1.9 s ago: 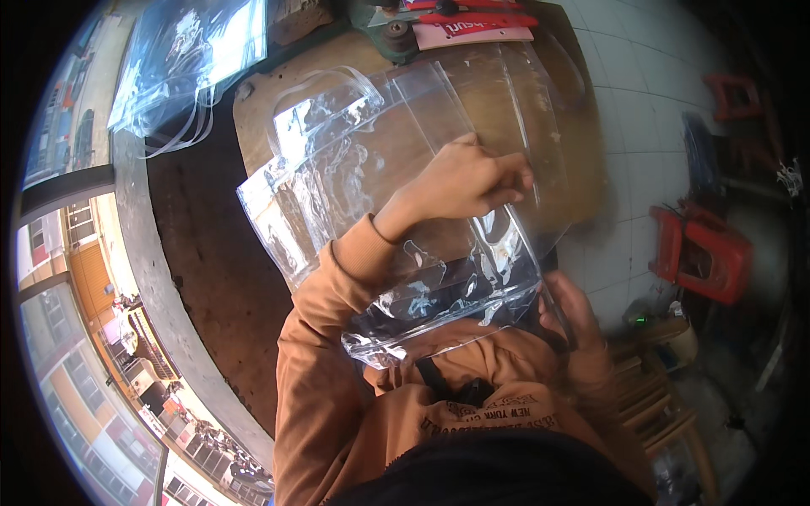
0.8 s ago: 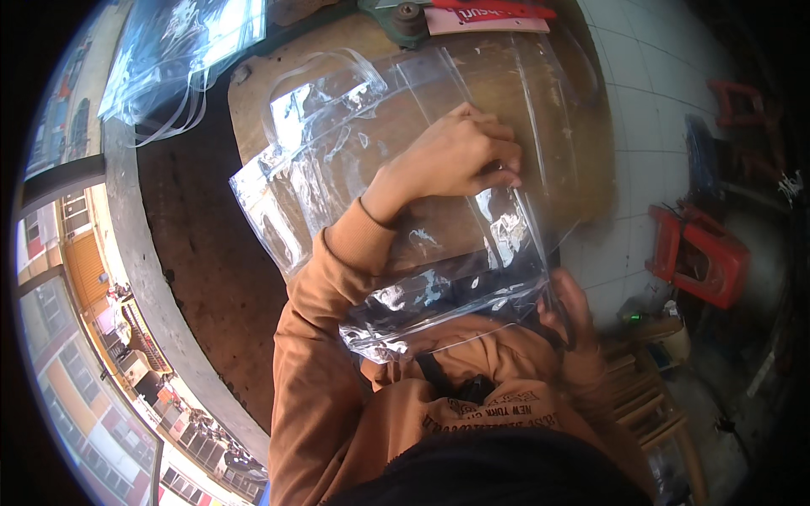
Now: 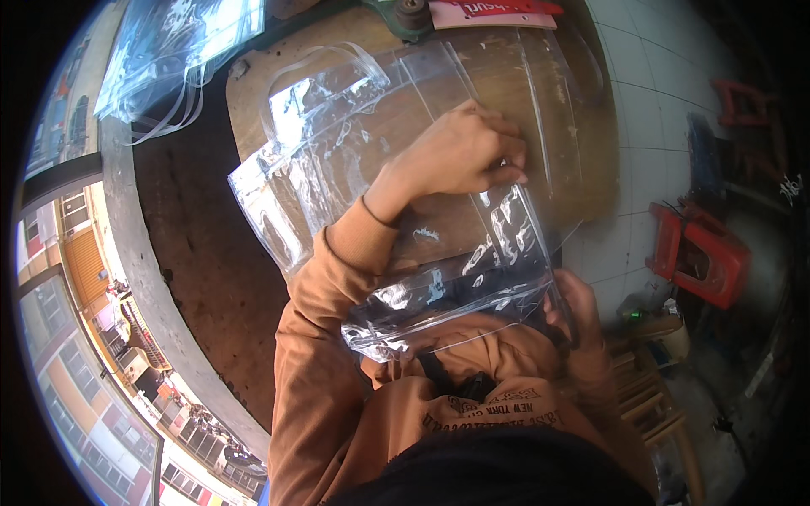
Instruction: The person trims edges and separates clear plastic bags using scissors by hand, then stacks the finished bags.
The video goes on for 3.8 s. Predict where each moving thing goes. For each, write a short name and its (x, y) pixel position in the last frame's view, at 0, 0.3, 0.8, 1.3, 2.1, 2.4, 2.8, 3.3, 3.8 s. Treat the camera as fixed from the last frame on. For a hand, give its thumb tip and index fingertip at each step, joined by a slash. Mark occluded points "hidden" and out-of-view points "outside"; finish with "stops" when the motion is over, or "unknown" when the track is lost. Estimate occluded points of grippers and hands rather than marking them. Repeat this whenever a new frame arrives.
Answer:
black-handled scissors: (552, 278) (550, 275) (553, 275) (551, 271) (552, 268) (551, 266) (552, 265) (550, 261) (549, 256)
left hand: (521, 182)/(509, 167) (522, 181)/(508, 167) (524, 179)/(510, 164) (521, 176)/(517, 160) (517, 162)/(521, 147) (515, 162)/(521, 145) (517, 158)/(520, 142) (516, 156)/(518, 127) (503, 146)/(527, 112)
right hand: (535, 320)/(540, 278) (533, 318)/(540, 274) (537, 318)/(541, 274) (542, 316)/(539, 273) (539, 312)/(541, 271) (535, 308)/(540, 267) (531, 303)/(538, 266) (534, 301)/(541, 262) (532, 298)/(540, 257)

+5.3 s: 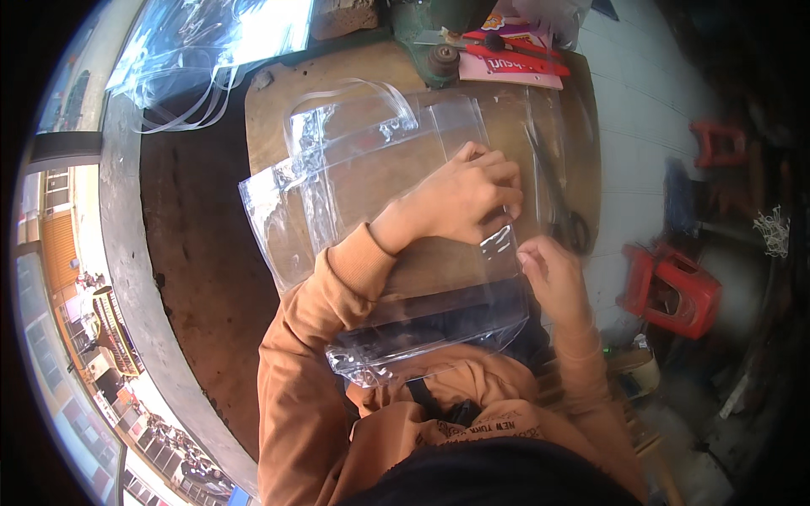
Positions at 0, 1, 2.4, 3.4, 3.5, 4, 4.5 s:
black-handled scissors: (559, 202) (559, 202) (559, 202) (591, 269) (545, 271) (523, 261) (535, 264)
left hand: (502, 224)/(505, 215) (493, 293)/(512, 281) (495, 194)/(491, 175) (501, 187)/(497, 169) (496, 185)/(492, 170) (495, 165)/(492, 154) (495, 152)/(483, 110)
right hand: (522, 257)/(525, 251) (549, 74)/(559, 75) (551, 265)/(573, 233) (549, 311)/(573, 264) (520, 317)/(548, 276) (498, 314)/(531, 278) (535, 324)/(524, 281)

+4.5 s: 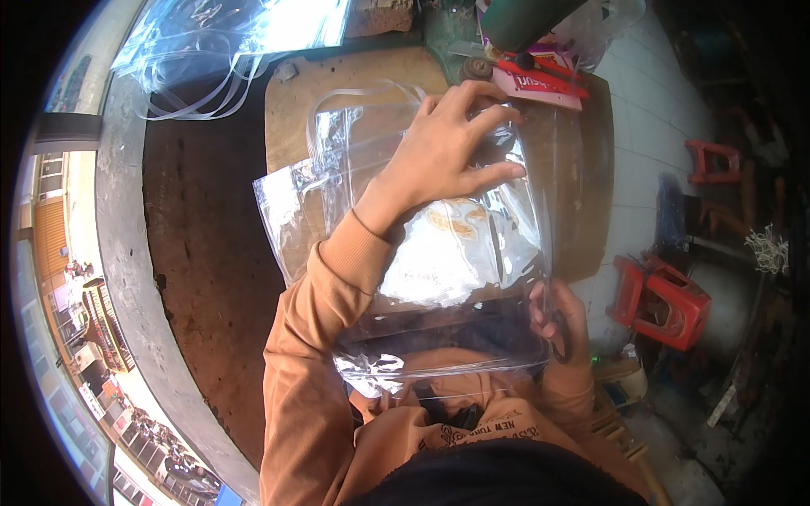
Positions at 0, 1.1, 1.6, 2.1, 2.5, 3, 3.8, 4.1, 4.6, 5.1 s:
black-handled scissors: (549, 278) (543, 275) (543, 276) (577, 225) (562, 205) stops
left hand: (515, 167)/(507, 125) (518, 161)/(501, 141) (517, 160)/(501, 140) (514, 160)/(495, 142) (513, 161)/(495, 143) (518, 172)/(505, 156) (507, 285)/(513, 279) (512, 288)/(519, 282) stops
right hand: (546, 335)/(532, 292) (536, 322)/(532, 287) (532, 326)/(532, 289) (563, 258)/(587, 230) (557, 242)/(566, 223) (535, 237)/(539, 233) (624, 117)/(633, 121) (607, 212)/(619, 199) (516, 215)/(522, 205) (524, 206)/(517, 207)

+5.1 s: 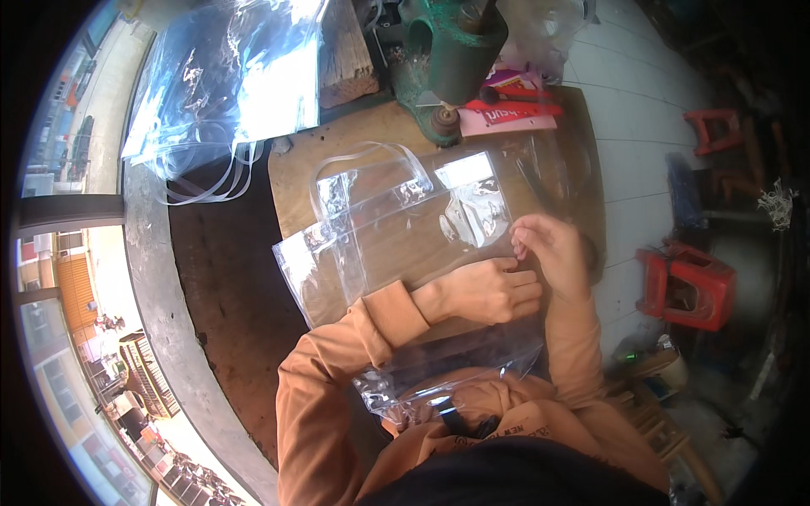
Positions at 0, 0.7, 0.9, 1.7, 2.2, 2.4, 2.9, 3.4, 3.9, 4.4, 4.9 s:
clear plastic bag with handles: (418, 269) (423, 272) (433, 265) (430, 271) (436, 273) (437, 272) (436, 271) (436, 267) (438, 268) (411, 291) (444, 246)
left hand: (516, 308)/(525, 299) (469, 303)/(492, 298) (362, 336)/(357, 329) (435, 399)/(394, 372) (452, 388)/(417, 371) (452, 387)/(421, 370) (459, 384)/(429, 366) (477, 374)/(461, 338) (482, 380)/(443, 337) (394, 426)/(336, 375) (486, 360)/(491, 334)
right hand: (518, 229)/(512, 231) (524, 302)/(515, 303) (560, 284)/(553, 281) (444, 431)/(449, 386) (479, 391)/(481, 388) (490, 371)/(483, 379) (496, 359)/(489, 373) (496, 341)/(480, 351) (501, 345)/(495, 359) (477, 454)/(480, 440) (558, 271)/(560, 250)

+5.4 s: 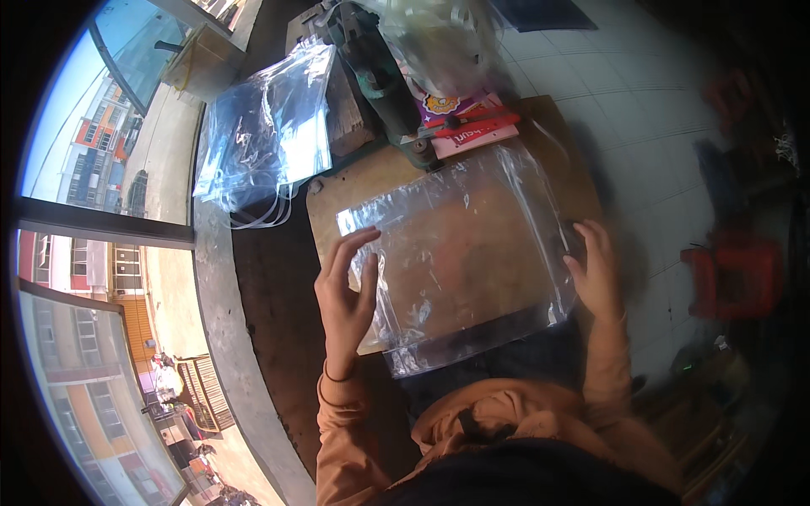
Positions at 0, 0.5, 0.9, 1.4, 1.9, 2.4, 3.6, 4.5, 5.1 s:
black-handled scissors: (572, 230) (593, 228) (613, 213) (547, 240) stops
clear plastic bag with handles: (266, 129) (260, 124) (233, 112) (186, 250) (428, 248) (430, 244) (429, 244) (381, 301) (373, 359)
left hand: (373, 259)/(373, 239) (282, 159)/(284, 160) (197, 168)/(208, 166) (176, 382)/(184, 379) (533, 366)/(520, 368) (546, 377)/(532, 361) (521, 385)/(511, 381) (338, 300)/(342, 283) (266, 333)/(242, 303)
right hand: (573, 254)/(580, 223) (596, 232)/(597, 223) (657, 232)/(642, 226) (599, 239)/(588, 237) (536, 344)/(515, 310) (538, 318)/(537, 317) (553, 284)/(553, 289) (533, 423)/(516, 413) (506, 405)/(504, 406)

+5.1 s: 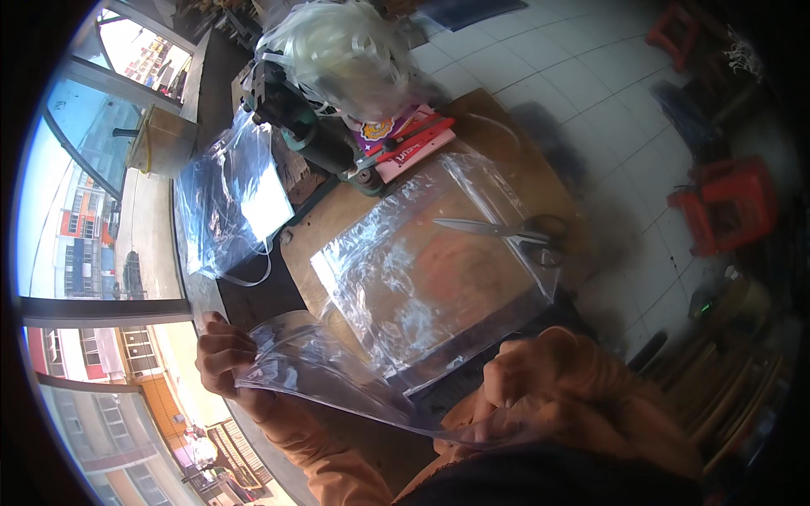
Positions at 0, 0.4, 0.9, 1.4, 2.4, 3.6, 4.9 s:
black-handled scissors: (509, 231) (509, 231) (498, 232) (504, 239) (508, 287) (533, 336) (530, 337)
clear plastic bag with handles: (342, 379) (197, 357) (369, 311) (368, 310) (392, 310) (398, 312) (398, 314)
left hand: (261, 376)/(238, 354) (133, 484)/(123, 481) (466, 355)/(472, 317) (482, 341)/(463, 321) (490, 371)/(489, 352) (507, 372)/(518, 333) (500, 373)/(516, 334)
right hand: (500, 400)/(496, 402) (531, 251)/(526, 227) (535, 254)/(523, 220) (548, 266)/(529, 236) (510, 328)/(512, 298) (543, 392)/(544, 360) (539, 395)/(546, 353)

